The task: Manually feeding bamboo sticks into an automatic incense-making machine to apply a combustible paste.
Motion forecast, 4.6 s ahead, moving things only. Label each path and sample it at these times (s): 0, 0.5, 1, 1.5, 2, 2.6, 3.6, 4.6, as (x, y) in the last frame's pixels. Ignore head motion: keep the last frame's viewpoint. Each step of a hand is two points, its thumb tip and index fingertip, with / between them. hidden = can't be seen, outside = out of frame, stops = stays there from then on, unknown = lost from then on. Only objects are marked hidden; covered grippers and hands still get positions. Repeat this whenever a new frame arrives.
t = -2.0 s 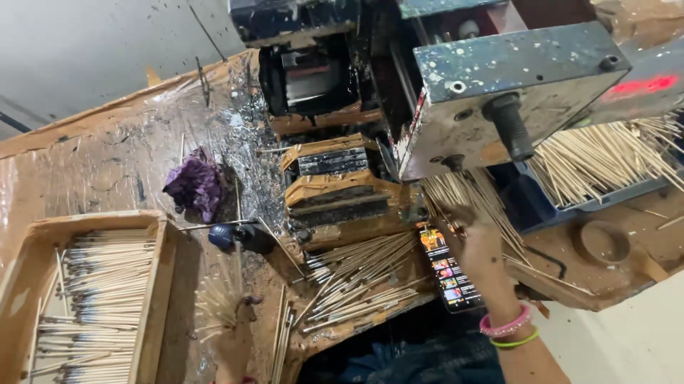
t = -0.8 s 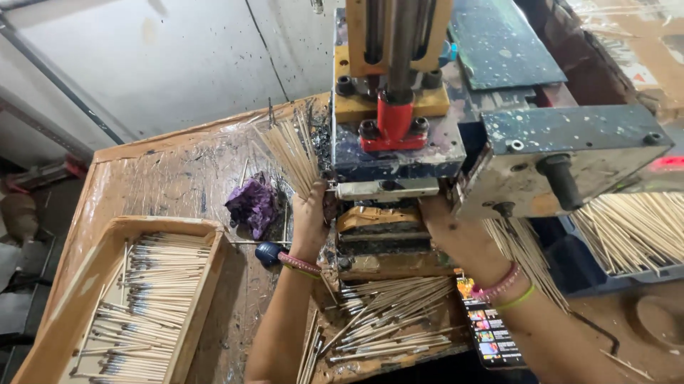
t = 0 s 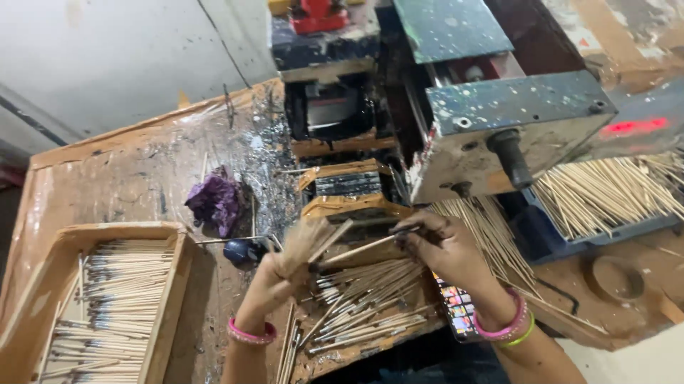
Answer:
bundle of bamboo sticks: (302, 247) (244, 157) (238, 159) (253, 266) (222, 173) (243, 155) (321, 279) (240, 158)
thin bamboo stick: (363, 249) (324, 168) hidden hidden hidden hidden hidden hidden
thin bamboo stick: hidden hidden hidden (306, 241) (309, 189) (328, 171) hidden hidden
left hand: (304, 273)/(311, 272) (277, 173)/(274, 186) (273, 175)/(275, 187) (285, 270)/(285, 267) (260, 192)/(263, 200) (277, 174)/(276, 186) (314, 281)/(316, 278) (276, 175)/(274, 190)
right hand: (404, 241)/(398, 231) (392, 191)/(363, 160) (395, 203)/(385, 184) (457, 237)/(461, 221) (384, 194)/(348, 180) (388, 197)/(366, 167) (371, 250)/(365, 241) (408, 194)/(404, 195)

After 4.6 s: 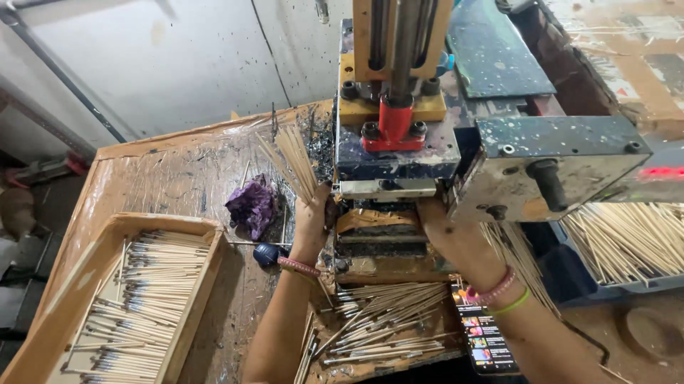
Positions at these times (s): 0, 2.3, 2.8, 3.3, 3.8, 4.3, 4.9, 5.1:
bundle of bamboo sticks: (296, 167) hidden (272, 185) (292, 169) (277, 212) (373, 287) (292, 158) (293, 161)
thin bamboo stick: hidden hidden (356, 206) (369, 205) (384, 205) hidden hidden hidden
thin bamboo stick: hidden hidden hidden hidden hidden (411, 275) (369, 182) (371, 183)
right hand: (450, 219)/(446, 219) (494, 246)/(503, 230) (418, 223)/(408, 191) (429, 218)/(413, 185) (446, 214)/(437, 198) (437, 271)/(432, 251) (429, 205)/(407, 175) (429, 213)/(411, 179)

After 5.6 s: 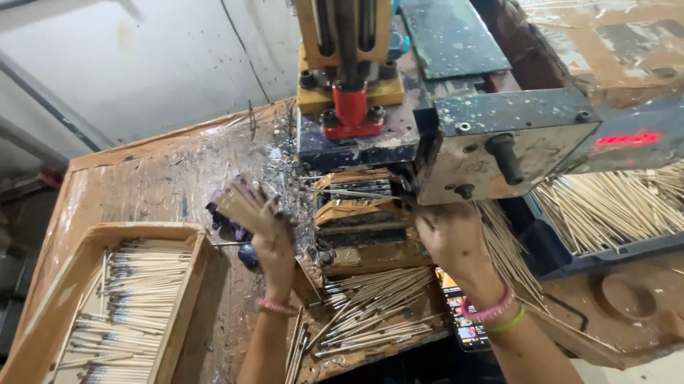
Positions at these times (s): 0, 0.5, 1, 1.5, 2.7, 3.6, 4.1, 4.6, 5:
bundle of bamboo sticks: (249, 210) (346, 250) (267, 146) (261, 157) (262, 160) (258, 282) (329, 300) (257, 163) (255, 164)
thin bamboo stick: hidden (384, 253) (335, 178) hidden hidden hidden hidden hidden hidden
thin bamboo stick: hidden hidden hidden hidden (335, 183) (364, 201) hidden hidden hidden
thin bamboo stick: hidden hidden hidden hidden hidden hidden (360, 271) (336, 178) (398, 200)
left hand: (277, 215)/(292, 214) (347, 268)/(348, 269) (292, 169)/(299, 175) (290, 175)/(294, 191) (294, 185)/(291, 200) (265, 265)/(275, 261) (327, 292)/(328, 281) (291, 179)/(291, 191) (293, 178)/(293, 188)
right hand: (425, 213)/(416, 197) (413, 251)/(408, 240) (396, 193)/(367, 173) (400, 216)/(387, 205) (389, 191)/(367, 179) (416, 216)/(411, 198) (389, 264)/(384, 247) (395, 192)/(371, 170) (400, 208)/(386, 186)

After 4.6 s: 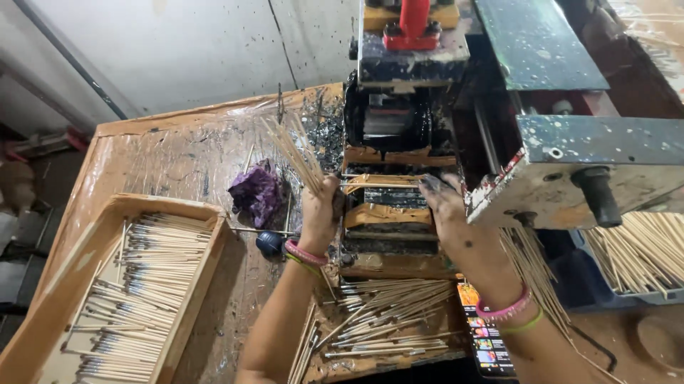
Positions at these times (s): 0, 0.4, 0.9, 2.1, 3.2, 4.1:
bundle of bamboo sticks: (297, 158) (295, 159) (261, 250) (299, 158) (297, 208) (300, 149)
thin bamboo stick: (381, 186) (445, 218) (531, 260) hidden hidden hidden
left hand: (329, 179)/(328, 192) (332, 178)/(332, 189) (291, 260)/(297, 261) (334, 179)/(330, 197) (316, 233)/(322, 243) (330, 177)/(327, 196)
right hand: (447, 210)/(424, 183) (445, 226)/(432, 200) (517, 271)/(525, 252) (449, 221)/(433, 186) (437, 242)/(428, 228) (439, 214)/(434, 191)

